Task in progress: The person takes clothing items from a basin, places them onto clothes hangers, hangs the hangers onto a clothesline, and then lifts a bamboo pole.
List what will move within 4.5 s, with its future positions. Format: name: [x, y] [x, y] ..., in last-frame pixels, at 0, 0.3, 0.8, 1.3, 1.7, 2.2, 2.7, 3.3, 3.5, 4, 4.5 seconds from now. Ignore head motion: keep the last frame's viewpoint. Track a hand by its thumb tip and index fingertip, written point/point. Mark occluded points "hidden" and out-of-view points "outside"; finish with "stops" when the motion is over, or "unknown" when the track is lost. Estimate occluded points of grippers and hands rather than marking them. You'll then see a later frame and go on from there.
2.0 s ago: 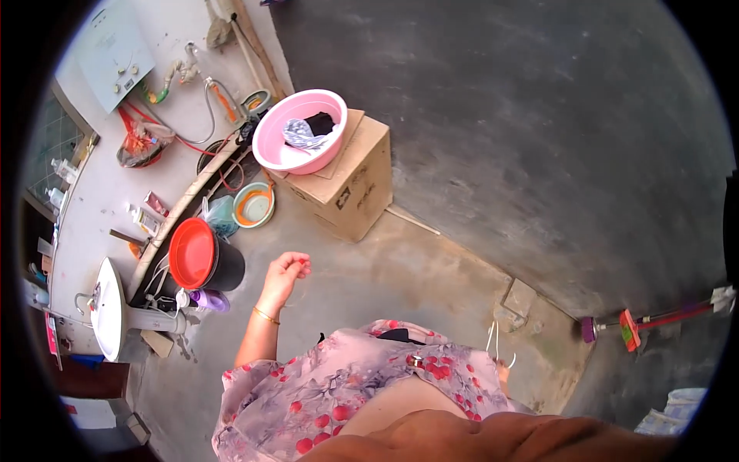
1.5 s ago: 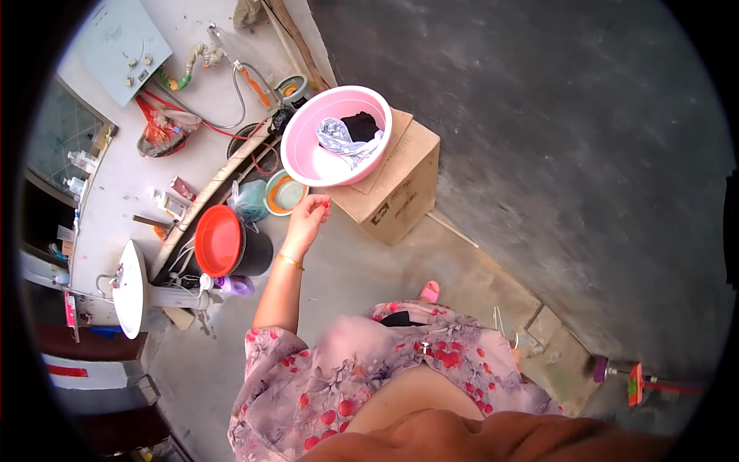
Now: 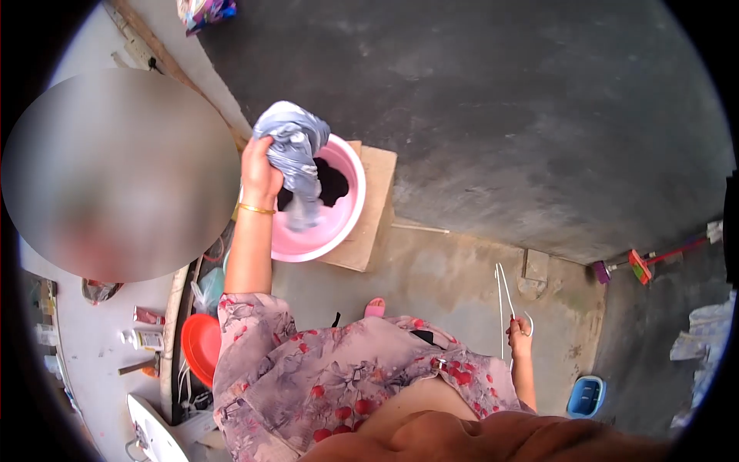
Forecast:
light blue cloud-print shirt: [294, 152] [453, 184] [595, 301] [643, 322] [651, 352] [639, 340] [646, 343] [630, 382] [622, 387] [633, 390] [644, 370]
white clothes hanger: [508, 310] [539, 354] [584, 411] [602, 399] [587, 392] [643, 405] [683, 403] [664, 404] [663, 401] [664, 417] [649, 424]
left hand: [270, 136]/[280, 122] [440, 156]/[451, 158] [638, 270]/[639, 285] [700, 308]/[697, 323] [711, 338]/[708, 348] [688, 299]/[685, 305] [677, 257]/[677, 255] [651, 294]/[654, 282] [646, 383]/[651, 370] [656, 367]/[656, 362] [689, 346]/[684, 349]
right hand: [513, 321]/[513, 317] [549, 357]/[559, 341] [586, 413]/[589, 403] [617, 394]/[617, 383] [612, 365]/[624, 349] [666, 393]/[662, 394] unknown

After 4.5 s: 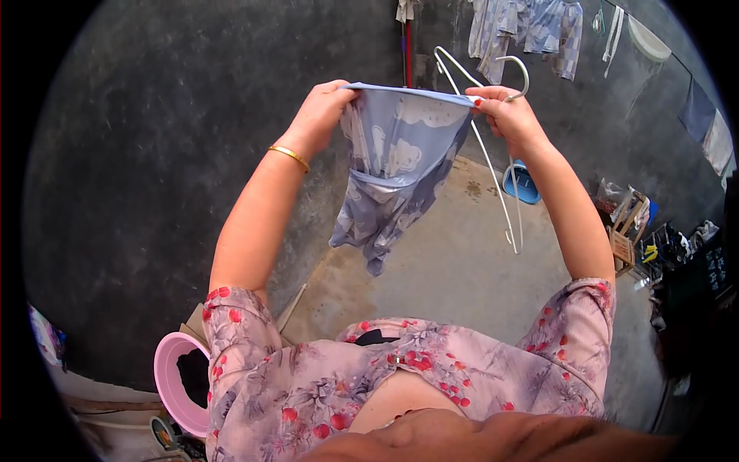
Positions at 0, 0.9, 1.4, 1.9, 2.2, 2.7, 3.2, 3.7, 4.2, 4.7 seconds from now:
light blue cloud-print shirt: [395, 162] [337, 200] [363, 214] [403, 231] [375, 217] [378, 188] [337, 185] [359, 188] [338, 182] [354, 182]
white clothes hanger: [490, 144] [489, 185] [429, 222] [424, 208] [429, 194] [440, 158] [384, 121] [336, 138] [340, 124] [352, 117]
left hand: [358, 93]/[366, 99] [331, 103]/[335, 122] [405, 157]/[397, 166] [386, 178]/[386, 153] [391, 176]/[379, 171] [395, 113]/[387, 111] [325, 82]/[316, 89] [284, 110]/[276, 113] [304, 115]/[296, 117] [314, 123]/[304, 118]
right hand: [477, 101]/[466, 92] [529, 175]/[503, 156] [417, 193]/[399, 168] [405, 167]/[399, 172] [422, 185]/[408, 179] [435, 215]/[423, 209] [408, 210]/[408, 208] [462, 156]/[460, 152] [421, 149]/[416, 128] [389, 106]/[380, 95]

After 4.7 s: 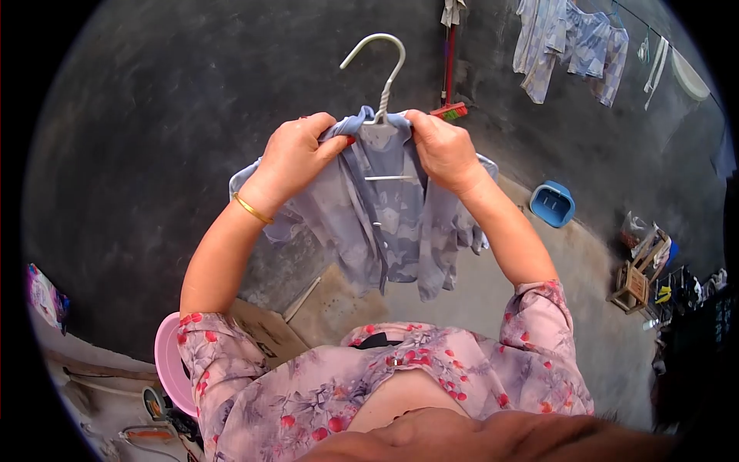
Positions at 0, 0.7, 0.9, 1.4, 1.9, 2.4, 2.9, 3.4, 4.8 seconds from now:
light blue cloud-print shirt: [375, 202] [392, 200] [388, 192] [404, 178] [425, 194] [558, 210] [644, 238] [663, 237] [653, 238]
white clothes hanger: [381, 136] [404, 130] [407, 131] [421, 114] [438, 140] [567, 165] [668, 205] [694, 206] [687, 201]
left hand: [341, 139]/[332, 131] [370, 135]/[371, 124] [367, 119]/[372, 111] [386, 115]/[389, 100] [419, 132]/[415, 133] [549, 152]/[555, 137] [542, 182]/[546, 179] [506, 188]/[509, 189] [478, 266]/[480, 267]
right hand: [419, 128]/[411, 116] [450, 122]/[441, 107] [452, 127]/[443, 111] [463, 121]/[455, 108] [505, 180]/[515, 182] [610, 223]/[605, 220] [688, 255]/[686, 254] [701, 245]/[700, 244] [691, 228]/[695, 225]

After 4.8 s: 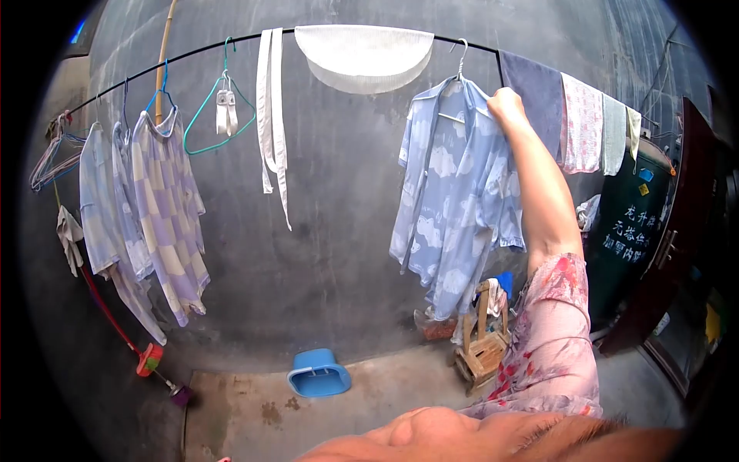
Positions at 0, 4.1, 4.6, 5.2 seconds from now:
light blue cloud-print shirt: [456, 196] [42, 214] stops

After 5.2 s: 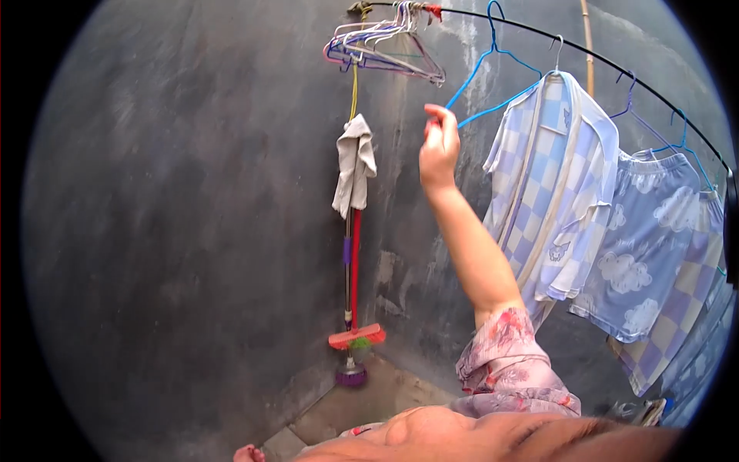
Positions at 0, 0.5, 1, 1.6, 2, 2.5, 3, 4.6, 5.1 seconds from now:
blue clothes hanger: [492, 79] [361, 354] hidden hidden hidden hidden hidden hidden hidden
left hand: [251, 447]/[255, 450] outside unknown
right hand: [435, 125]/[430, 111] [421, 422]/[416, 390] unknown

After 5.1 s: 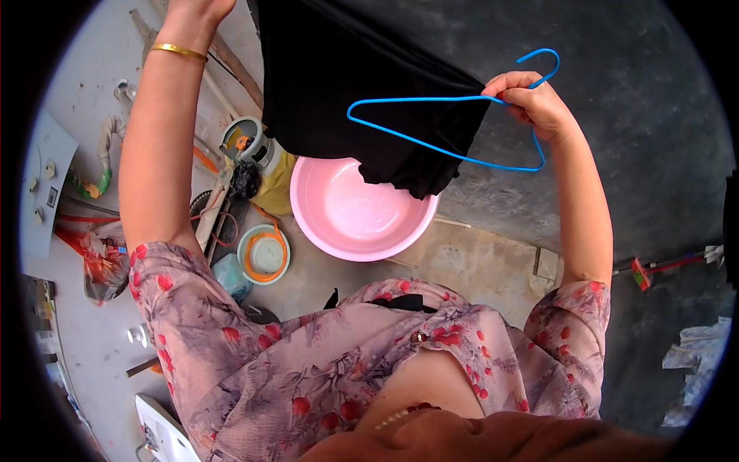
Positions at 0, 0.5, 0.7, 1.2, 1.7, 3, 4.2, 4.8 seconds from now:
blue clothes hanger: [468, 121] [429, 87] [394, 69] [348, 77] [410, 72] [392, 148] [401, 158] [410, 191]
black garment: [358, 98] [385, 98] [387, 107] [399, 122] [374, 108] [381, 97] [394, 162] [374, 171]
left hand: outside outside [270, 10]/[280, 12] [396, 196]/[382, 179] [315, 124]/[322, 118] [315, 6]/[333, 3] [379, 147]/[364, 148] [357, 92]/[355, 108]
right hand: [505, 99]/[489, 95] [494, 58]/[481, 57] [467, 31]/[457, 34] [393, 27]/[389, 30] [441, 12]/[438, 14] [425, 122]/[396, 116] [437, 122]/[418, 118] [433, 164]/[407, 161]

